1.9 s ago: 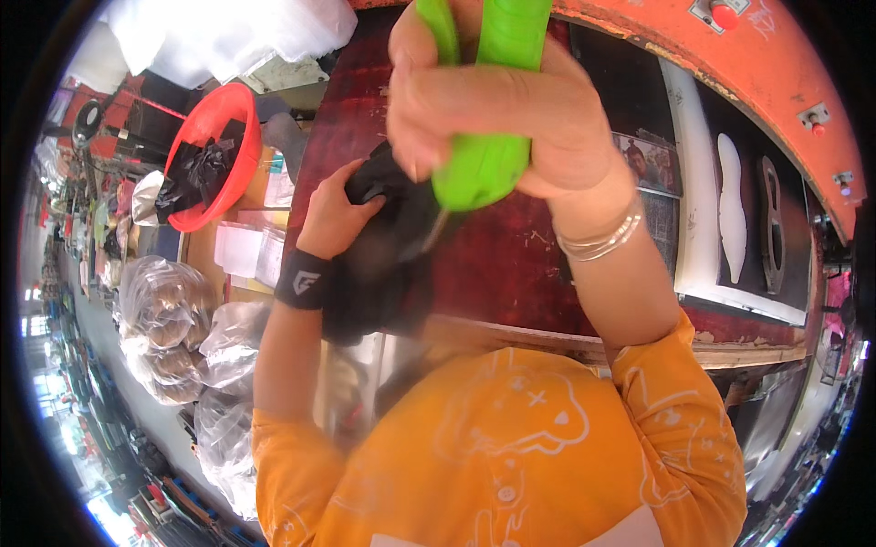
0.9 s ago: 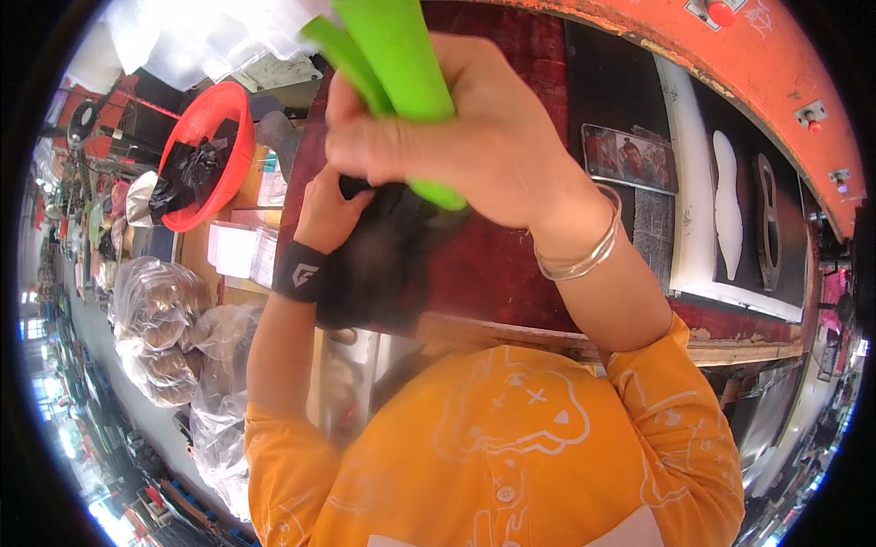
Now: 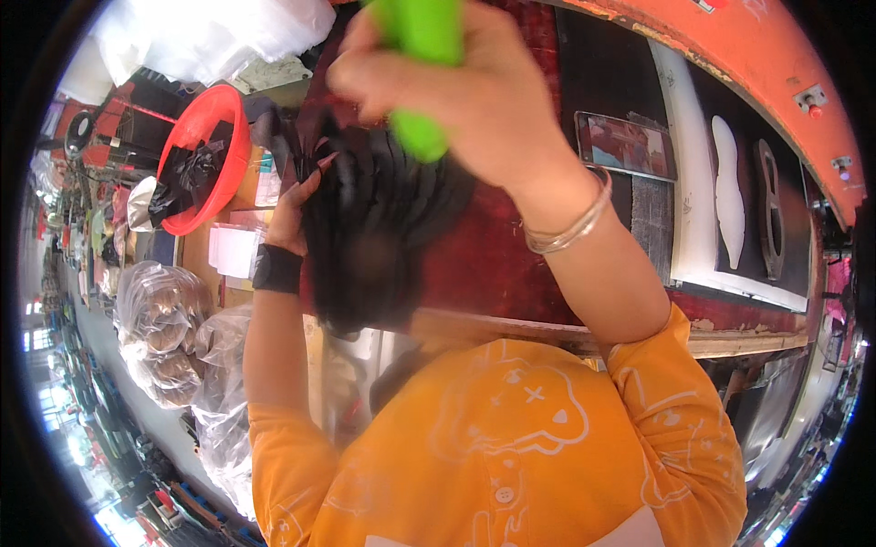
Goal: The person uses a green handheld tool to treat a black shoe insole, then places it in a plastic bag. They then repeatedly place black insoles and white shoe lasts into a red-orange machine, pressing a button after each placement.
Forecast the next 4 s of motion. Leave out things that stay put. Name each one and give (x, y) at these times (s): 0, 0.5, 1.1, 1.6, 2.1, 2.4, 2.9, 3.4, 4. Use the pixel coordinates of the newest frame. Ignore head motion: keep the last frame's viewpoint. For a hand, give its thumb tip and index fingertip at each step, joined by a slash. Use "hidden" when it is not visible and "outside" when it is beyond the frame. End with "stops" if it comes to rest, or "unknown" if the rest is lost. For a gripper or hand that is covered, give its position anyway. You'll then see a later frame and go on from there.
green air blow gun: (422, 68) (300, 109) (399, 78) (441, 110) (604, 122) (667, 149) (497, 144) (433, 91) (567, 68)
stack of black insoles: (367, 226) (342, 249) (355, 235) (399, 226) (410, 210) (395, 220) (354, 294) (385, 260) (302, 196)
left hand: (322, 173)/(348, 160) (333, 181)/(337, 159) (318, 174)/(338, 156) (394, 179)/(349, 130) (403, 179)/(384, 141) (393, 184)/(375, 137) (370, 175)/(359, 136) (388, 157)/(375, 120) (344, 132)/(336, 105)
right hand: (325, 110)/(331, 98) (251, 145)/(260, 135) (308, 99)/(311, 100) (372, 178)/(365, 148) (538, 121)/(524, 104) (609, 203)/(598, 161) (473, 281)/(480, 239) (406, 195)/(417, 174) (510, 200)/(520, 164)

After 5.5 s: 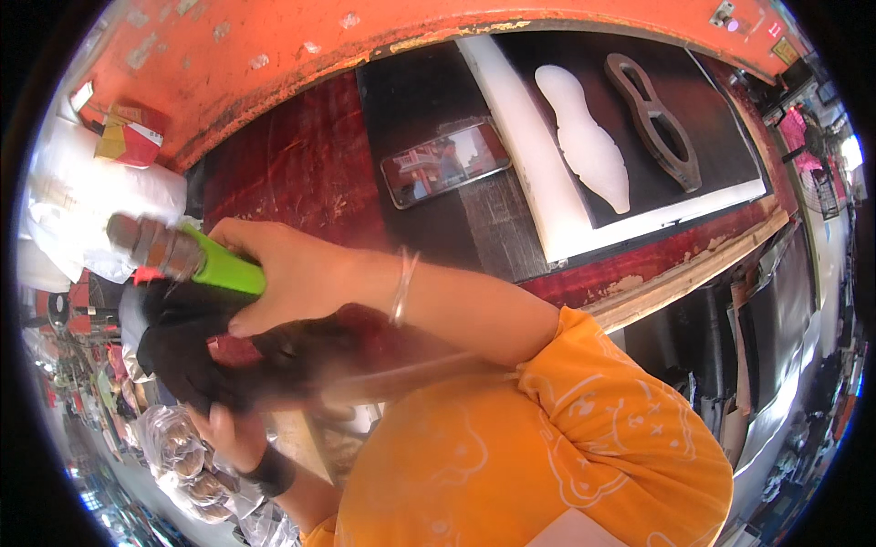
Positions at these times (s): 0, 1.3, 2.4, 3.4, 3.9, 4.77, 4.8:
green air blow gun: (223, 267) (90, 196) (178, 274) (177, 285) (137, 300) (215, 246) (227, 237)
stack of black insoles: (233, 349) (223, 344) (258, 370) (260, 375) (255, 380) (193, 357) (196, 360)
left hand: (212, 407)/(178, 355) (168, 405)/(164, 329) (188, 431)/(176, 364) (191, 426)/(189, 349) (190, 412)/(182, 365) (153, 398)/(141, 309) (154, 409)/(141, 311)
right hand: (237, 344)/(213, 270) (77, 302)/(104, 279) (166, 361)/(168, 338) (152, 350)/(162, 338) (111, 385)/(124, 373) (197, 304)/(194, 234) (209, 286)/(213, 206)

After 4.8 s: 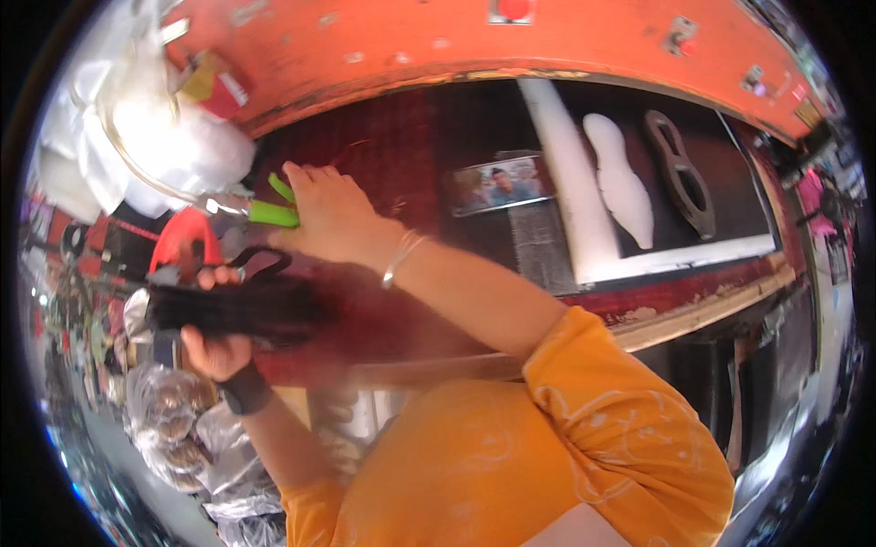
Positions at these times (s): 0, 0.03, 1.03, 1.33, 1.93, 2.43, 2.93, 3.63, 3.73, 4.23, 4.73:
green air blow gun: (274, 213) (285, 209) (313, 179) stops
stack of black insoles: (233, 308) (236, 310) (358, 306) (353, 325) (355, 326) (359, 325) (341, 323) (360, 308) (356, 312) (350, 302) (349, 309)
left hand: (181, 335)/(187, 249) (179, 345)/(187, 251) (326, 364)/(265, 315) (333, 369)/(306, 323) (326, 367)/(287, 311) (345, 373)/(296, 313) (331, 358)/(272, 304) (338, 345)/(310, 310) (341, 345)/(314, 310) (332, 334)/(312, 299) (318, 313)/(327, 306)
right hand: (259, 254)/(271, 190) (270, 243)/(291, 172) (343, 336)/(325, 304) (420, 309)/(389, 278) (399, 300)/(364, 251) (418, 338)/(372, 276) (391, 334)/(338, 273) (406, 302)/(368, 249) (403, 315)/(365, 272) (378, 333)/(354, 295) (379, 335)/(360, 315)

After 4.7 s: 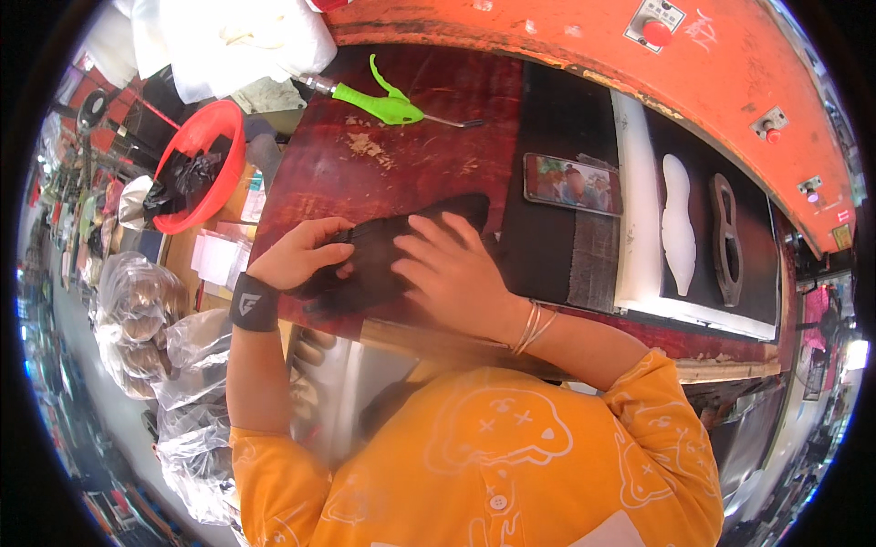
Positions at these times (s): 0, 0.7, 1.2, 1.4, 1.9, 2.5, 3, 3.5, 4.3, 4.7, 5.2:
stack of black insoles: (387, 256) (391, 236) (391, 225) (386, 242) (384, 247) (411, 269) (390, 246) (402, 241) (389, 255) stops
left hand: (351, 250)/(361, 244) (349, 242)/(352, 225) (344, 238)/(350, 223) (342, 229)/(350, 218) (349, 238)/(357, 230) (372, 305)/(372, 252) (363, 251)/(367, 235) (346, 302)/(355, 241) (330, 297)/(310, 238) (342, 301)/(316, 237) (343, 294)/(324, 237)
right hand: (412, 293)/(401, 265) (409, 293)/(397, 264) (394, 285)/(388, 276) (407, 300)/(405, 292) (416, 319)/(413, 302) (475, 380)/(460, 336) (400, 311)/(396, 292) (379, 265)/(358, 242) (449, 270)/(437, 200) (439, 278)/(434, 208) (443, 278)/(440, 221)

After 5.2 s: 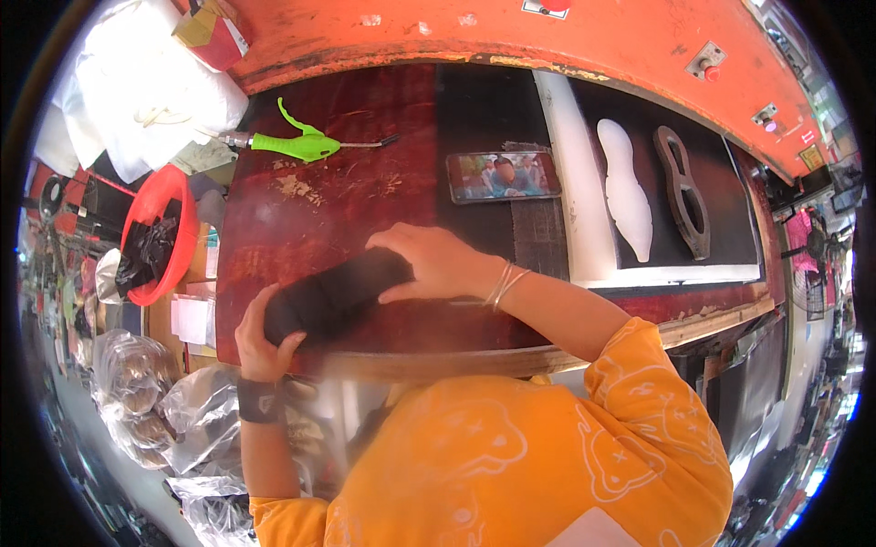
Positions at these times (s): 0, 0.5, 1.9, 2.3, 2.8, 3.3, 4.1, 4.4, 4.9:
stack of black insoles: (335, 294) (230, 357) (128, 437) (173, 448) (217, 422) (226, 420) (234, 416) (231, 428) (179, 430)
clear plastic bag: hidden hidden (217, 436) (190, 449) (176, 445) (172, 442) (230, 415) (228, 423) (175, 424)
left hand: (303, 334)/(272, 285) (242, 379)/(194, 317) (203, 476)/(200, 471) (191, 500)/(183, 496) (187, 481)/(179, 471) (184, 483)/(178, 475) (239, 458)/(238, 440) (238, 470)/(241, 445) (167, 464)/(174, 459)
right hand: (388, 301)/(373, 246) (263, 379)/(222, 306) (138, 440)/(130, 429) (178, 440)/(167, 436) (216, 414)/(214, 414) (217, 415)/(222, 416) (213, 439)/(227, 423) (216, 439)/(217, 417) (178, 362)/(180, 359)

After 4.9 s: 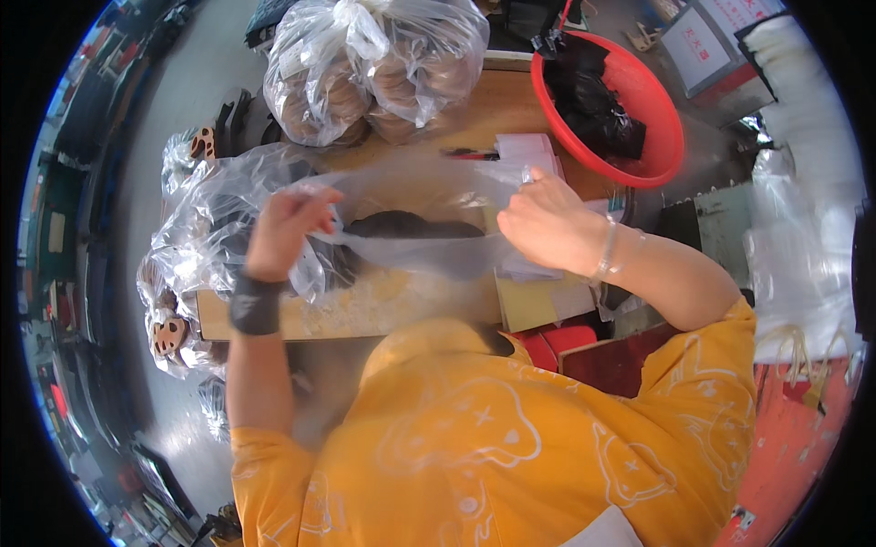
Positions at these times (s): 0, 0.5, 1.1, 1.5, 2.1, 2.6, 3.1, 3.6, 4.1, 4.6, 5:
stack of black insoles: (411, 235) (398, 263) hidden hidden (423, 238) (378, 206) (369, 205) (366, 211) (378, 222) (393, 250) (395, 256)
clear plastic bag: (418, 226) (402, 263) (406, 233) (425, 248) (431, 231) (390, 204) (380, 203) (372, 207) (384, 215) (403, 245) (397, 249)
clear bag of black insoles: (312, 253) (312, 253) (312, 253) (312, 253) (303, 225) (287, 201) (302, 204) (312, 200) (319, 218) (339, 241) (345, 229)
left hand: (324, 198)/(335, 204) (291, 217)/(300, 195) (447, 251)/(444, 211) (429, 277)/(431, 258) (283, 192)/(267, 181) (318, 236)/(327, 224) (316, 180)/(321, 175) (359, 252)/(312, 178) (310, 207)/(321, 210) (363, 230)/(374, 240) (375, 232)/(382, 234)
right hand: (527, 240)/(531, 241) (527, 230)/(528, 221) (451, 249)/(443, 236) (410, 282)/(388, 263) (457, 205)/(441, 213) (427, 180)/(416, 193) (401, 188)/(395, 182) (358, 214)/(354, 199) (402, 186)/(398, 208) (427, 212)/(426, 243) (386, 262)/(386, 253)

